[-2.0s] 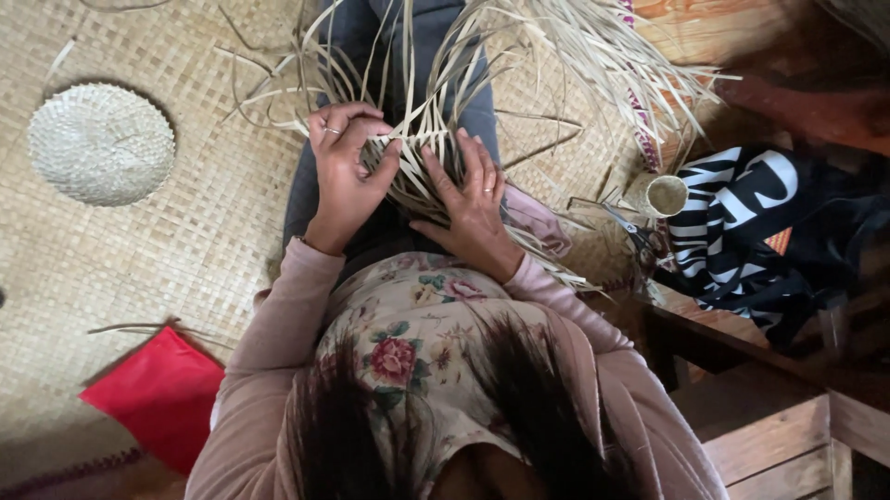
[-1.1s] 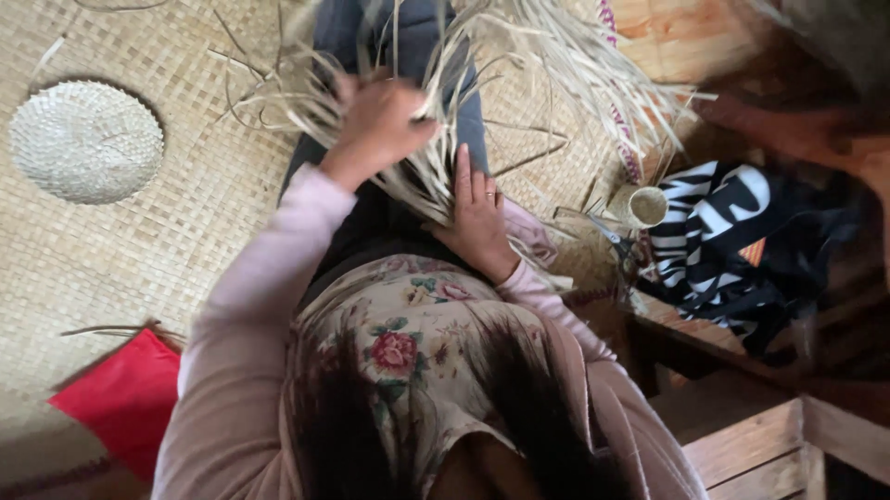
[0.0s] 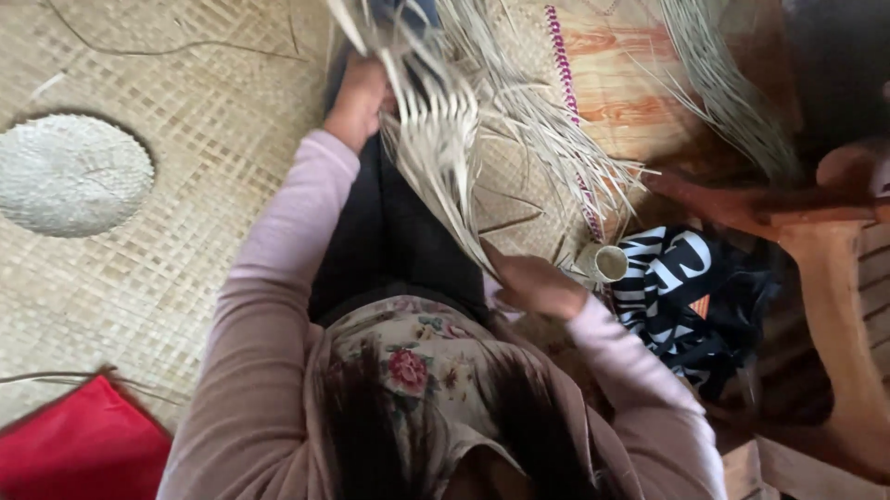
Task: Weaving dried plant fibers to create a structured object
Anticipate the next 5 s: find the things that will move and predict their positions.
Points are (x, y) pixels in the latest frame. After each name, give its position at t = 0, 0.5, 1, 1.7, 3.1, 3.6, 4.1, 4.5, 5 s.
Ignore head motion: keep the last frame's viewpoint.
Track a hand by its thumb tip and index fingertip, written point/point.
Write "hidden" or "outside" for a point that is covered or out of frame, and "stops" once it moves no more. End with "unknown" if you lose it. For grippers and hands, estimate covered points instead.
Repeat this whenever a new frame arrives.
partly woven dried fiber piece: (437, 128) (410, 145) (457, 145) (469, 178) (456, 180) (458, 185) (463, 189) stops
left hand: (403, 84)/(412, 88) (297, 98)/(285, 78) (459, 141)/(449, 146) (476, 169)/(474, 150) (488, 54)/(475, 72) (442, 162)/(441, 163) (449, 165)/(440, 168) (454, 165)/(445, 170) (454, 168)/(447, 174)
right hand: (500, 297)/(483, 234) (519, 287)/(504, 227) (474, 134)/(482, 144) (532, 96)/(541, 81) (484, 171)/(490, 183) (504, 172)/(494, 184) (506, 180)/(496, 182) (512, 182)/(502, 174) (511, 195)/(492, 207)

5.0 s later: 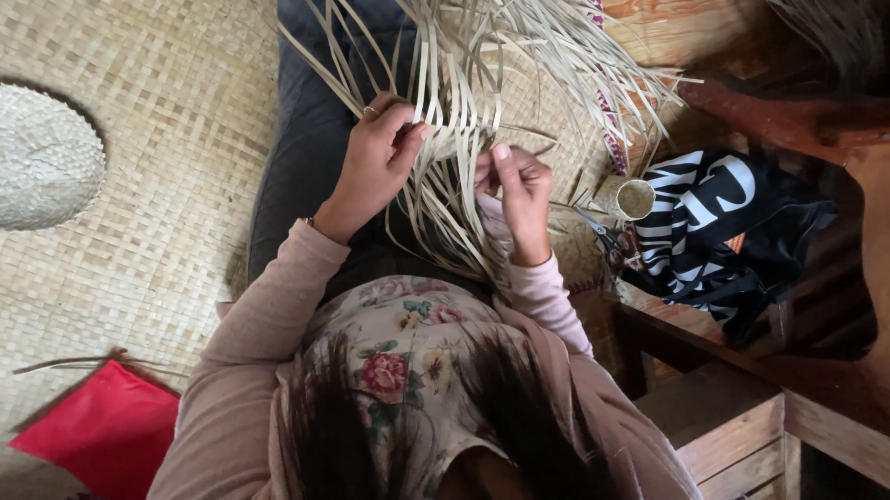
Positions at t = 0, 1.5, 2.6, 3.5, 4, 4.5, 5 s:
partly woven dried fiber piece: (452, 142) (442, 145) (451, 149) (437, 135) (458, 142) (455, 144) (435, 158)
left hand: (426, 124)/(418, 131) (410, 136)/(395, 112) (438, 161)/(424, 160) (436, 135)/(375, 107) (450, 138)/(451, 141) (445, 134)/(454, 138) (396, 79)/(399, 88)
right hand: (503, 146)/(481, 161) (471, 159)/(479, 169) (465, 164)/(467, 170) (463, 164)/(462, 165) (468, 171)/(493, 110) (441, 153)/(449, 133) (446, 151)/(452, 138)

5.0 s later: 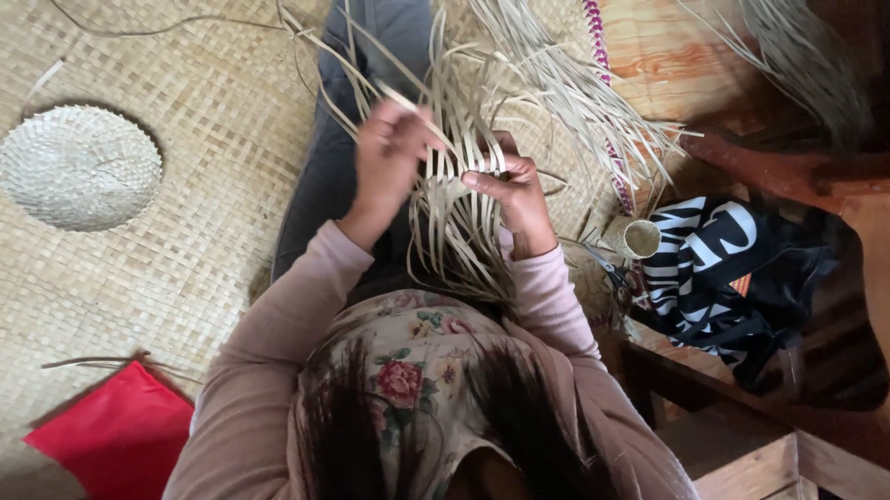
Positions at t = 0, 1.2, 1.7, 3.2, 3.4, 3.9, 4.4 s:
partly woven dried fiber piece: (453, 185) (464, 183) (455, 185) (458, 184) (461, 183) (472, 180) (460, 183)
left hand: (425, 115)/(427, 122) (470, 161)/(466, 178) (443, 167)/(441, 164) (459, 179)/(443, 189) (463, 182)/(442, 194) (449, 174)/(448, 176) (447, 172)/(442, 176)
right hand: (463, 180)/(470, 170) (461, 187)/(463, 160) (457, 188)/(466, 177) (455, 183)/(469, 182) (466, 178)/(476, 181) (483, 162)/(491, 164) (468, 198)/(465, 176)

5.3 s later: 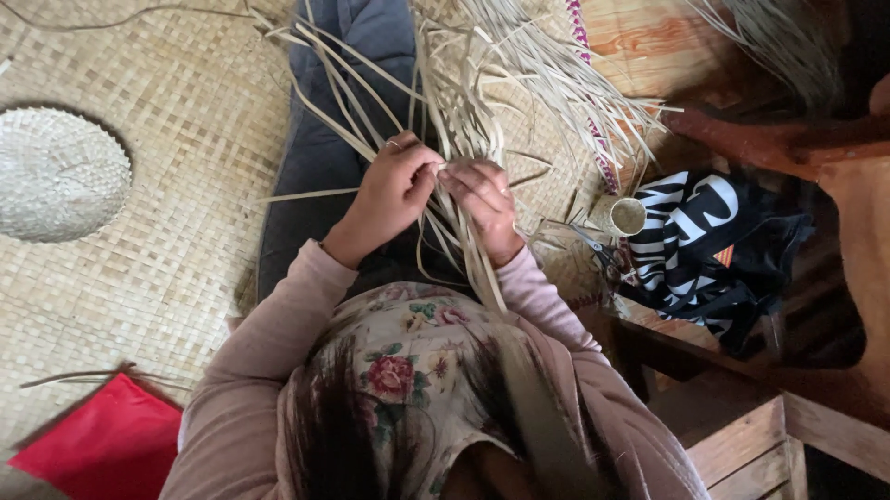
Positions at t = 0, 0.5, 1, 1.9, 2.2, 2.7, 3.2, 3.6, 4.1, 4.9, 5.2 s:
left hand: (433, 168)/(437, 168) (455, 175)/(442, 183) (453, 172)/(451, 176) (453, 174)/(435, 179) (455, 174)/(443, 186) (436, 161)/(434, 173) (442, 185)/(441, 184) (450, 191)/(447, 176) (445, 173)/(438, 182) (463, 188)/(456, 178) (460, 189)/(457, 184)
right hand: (442, 190)/(439, 175) (460, 150)/(455, 148) (453, 151)/(453, 142) (438, 168)/(446, 147) (457, 152)/(455, 151) (432, 190)/(435, 182) (454, 154)/(459, 148) (453, 184)/(457, 167) (452, 184)/(453, 178) (456, 172)/(465, 172) (456, 166)/(463, 160)

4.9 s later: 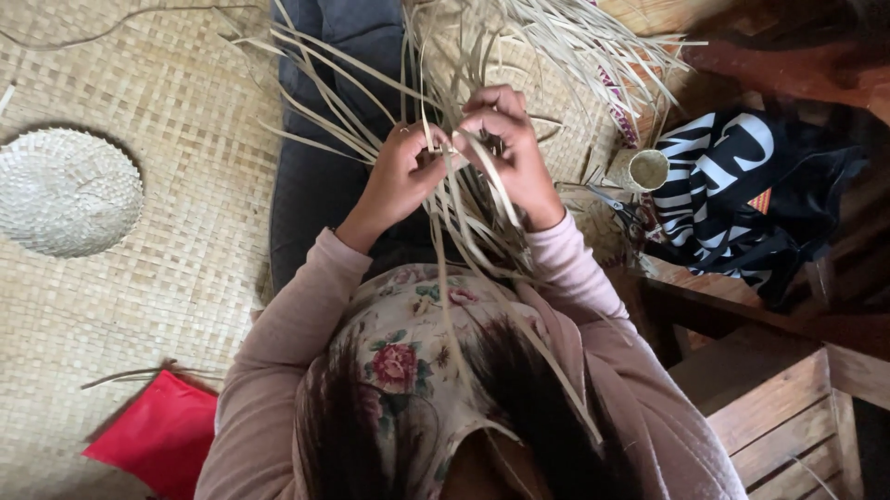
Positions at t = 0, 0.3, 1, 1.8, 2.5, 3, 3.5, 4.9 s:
partly woven dried fiber piece: (453, 160) (455, 157) (447, 151) (472, 143) (462, 141) (429, 156) (432, 155) (436, 149)
left hand: (459, 160)/(449, 150) (455, 161)/(451, 156) (433, 143)/(433, 148) (463, 132)/(450, 149) (460, 135)/(454, 118) (454, 77)/(442, 92) outside (404, 152)/(401, 149)
right hand: (449, 142)/(458, 141) (449, 136)/(454, 129) (463, 145)/(478, 156) (692, 55)/outside (467, 141)/(460, 130) (431, 156)/(426, 154) (432, 143)/(430, 139) (534, 195)/(487, 193)

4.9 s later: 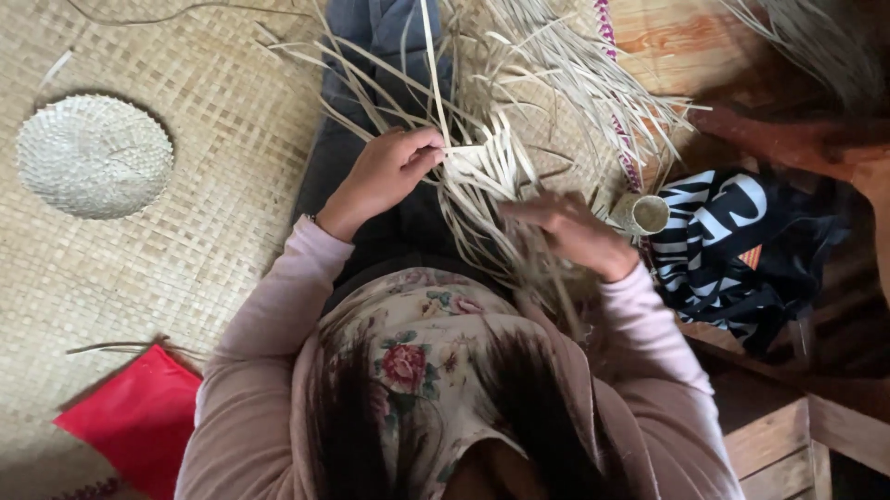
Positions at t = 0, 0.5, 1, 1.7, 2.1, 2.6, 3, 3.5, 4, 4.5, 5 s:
partly woven dried fiber piece: (470, 160) (470, 152) (466, 148) (478, 166) (479, 176) (486, 183) (476, 188) (479, 188) (477, 184) (481, 186) (473, 184)
left hand: (440, 158)/(437, 155) (442, 150)/(430, 149) (440, 146)/(422, 153) (461, 158)/(442, 178) (469, 162)/(445, 190) (463, 179)/(461, 182) (464, 180)/(453, 192) (471, 183)/(469, 189) (465, 186)/(468, 197) (473, 189)/(474, 189) (465, 177)/(465, 177)
right hand: (550, 218)/(507, 209) (545, 205)/(527, 196) (464, 186)/(477, 170) (495, 187)/(493, 189) (484, 183)/(494, 168) (564, 105)/(566, 106) (477, 190)/(479, 186) (472, 176)/(481, 174) (477, 208)/(466, 201) (487, 176)/(481, 172) (478, 176)/(467, 177)

